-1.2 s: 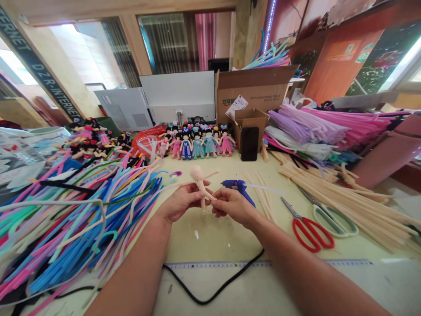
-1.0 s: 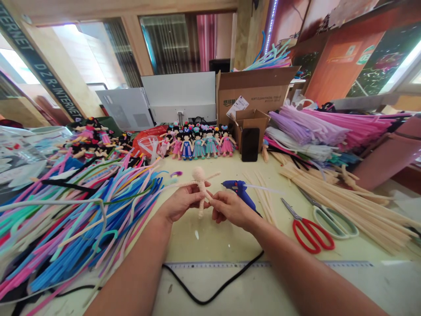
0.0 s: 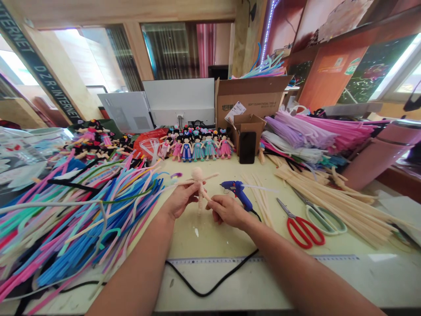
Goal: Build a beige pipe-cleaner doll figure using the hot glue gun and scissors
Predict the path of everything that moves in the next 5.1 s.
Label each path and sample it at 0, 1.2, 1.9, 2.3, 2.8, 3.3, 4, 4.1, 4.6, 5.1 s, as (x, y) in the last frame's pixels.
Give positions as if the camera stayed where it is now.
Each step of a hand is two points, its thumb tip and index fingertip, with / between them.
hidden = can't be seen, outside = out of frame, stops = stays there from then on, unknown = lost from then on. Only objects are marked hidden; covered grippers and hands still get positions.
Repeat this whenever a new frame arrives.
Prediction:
beige pipe-cleaner doll: (200, 188) (198, 189) (206, 196) (206, 199) (209, 197) (208, 201) (207, 206) stops
blue hot glue gun: (237, 190) (237, 190) (237, 190) (237, 190) (237, 190) (237, 190) (238, 187) (242, 186) (258, 185) (259, 187)
small bunch of beige pipe cleaners: (261, 199) (261, 199) (269, 220) (294, 191) (319, 187) (325, 194) hidden hidden hidden hidden
left hand: (204, 183)/(206, 185) (203, 182)/(198, 186) (210, 191)/(206, 193) (212, 191)/(206, 195) (214, 190)/(206, 197) unknown
right hand: (209, 205)/(209, 212) (243, 205)/(249, 205) (254, 194)/(258, 189) (274, 182)/(276, 177) (308, 182)/(310, 176) (313, 175)/(317, 175) (237, 194)/(240, 196) (241, 193)/(244, 195) (262, 192)/(268, 198) (266, 235)/(262, 234)

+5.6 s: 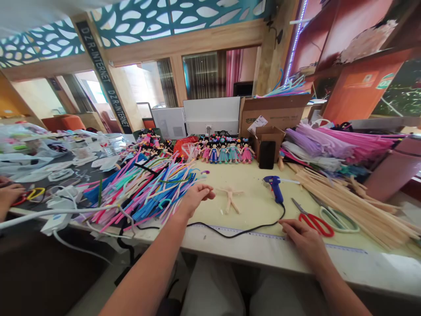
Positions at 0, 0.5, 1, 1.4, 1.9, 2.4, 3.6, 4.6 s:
left hand: (209, 190)/(213, 190) (187, 213)/(183, 215) (139, 262)/(131, 279) (128, 277)/(121, 293) (126, 287)/(120, 304) (134, 285)/(134, 293) (144, 190)/(145, 190) (148, 180)/(146, 183)

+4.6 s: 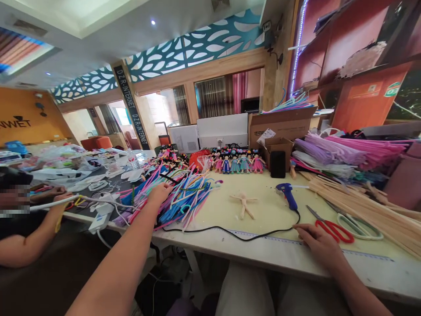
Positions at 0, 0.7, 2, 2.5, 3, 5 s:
right hand: (297, 229)/(293, 229) (254, 200)/(251, 205) (253, 201)/(250, 207) (253, 201)/(250, 207) (255, 211)/(251, 204) (254, 212)/(249, 210)

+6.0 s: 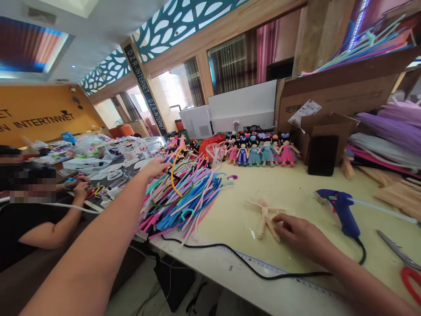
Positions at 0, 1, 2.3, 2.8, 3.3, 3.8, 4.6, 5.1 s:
pink pipe cleaner: hidden (223, 159) (198, 220) (196, 297) (232, 300) (270, 303) outside outside
yellow pipe cleaner: hidden (214, 171) outside outside hidden outside outside outside
right hand: (277, 226)/(272, 226) (253, 193)/(251, 178) outside unknown

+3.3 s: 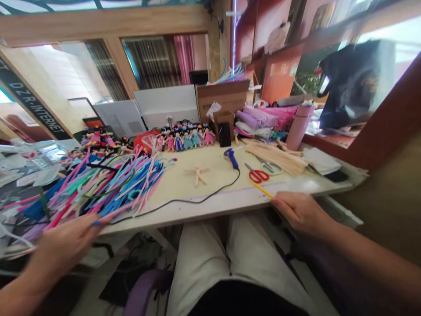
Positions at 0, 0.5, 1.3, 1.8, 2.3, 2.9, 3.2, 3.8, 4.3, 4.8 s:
pink pipe cleaner: (176, 202) (196, 195) (206, 196) (211, 218) (217, 203) hidden hidden hidden (165, 213) (165, 211)
yellow pipe cleaner: (269, 195) (214, 194) (212, 201) (213, 218) (222, 188) (226, 185) (220, 186) (221, 173) (220, 167) hidden
pale green scissors: (268, 165) (268, 165) (268, 165) (268, 165) (268, 165) (268, 165) (268, 165) (270, 165) (244, 184) (228, 186)
right hand: (264, 199)/(280, 216) (218, 172)/(205, 176) (223, 172)/(211, 167) (223, 172)/(216, 182) (216, 188)/(222, 197) (220, 189)/(220, 192) (246, 173)/(243, 170) (264, 163)/(265, 163) (240, 179)/(236, 185) (215, 185)/(222, 187)

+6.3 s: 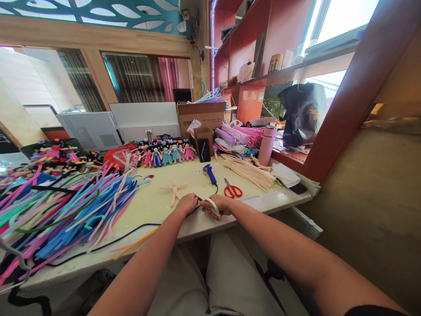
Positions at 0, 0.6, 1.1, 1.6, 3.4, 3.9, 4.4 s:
pink pipe cleaner: (126, 248) (110, 242) hidden hidden (129, 201) hidden hidden
yellow pipe cleaner: (138, 242) (105, 256) hidden hidden hidden (122, 211) (182, 170)
pale green scissors: (209, 205) (240, 191) (252, 191) stops
left hand: (201, 203)/(200, 198) (181, 195)/(181, 202) (164, 193)/(162, 199) (168, 184)/(165, 190) (165, 197)/(172, 198) (164, 183)/(171, 181) (178, 174)/(183, 174)
right hand: (193, 204)/(201, 213) (239, 191)/(242, 186) (226, 189)/(226, 184) (203, 189)/(204, 185) unknown

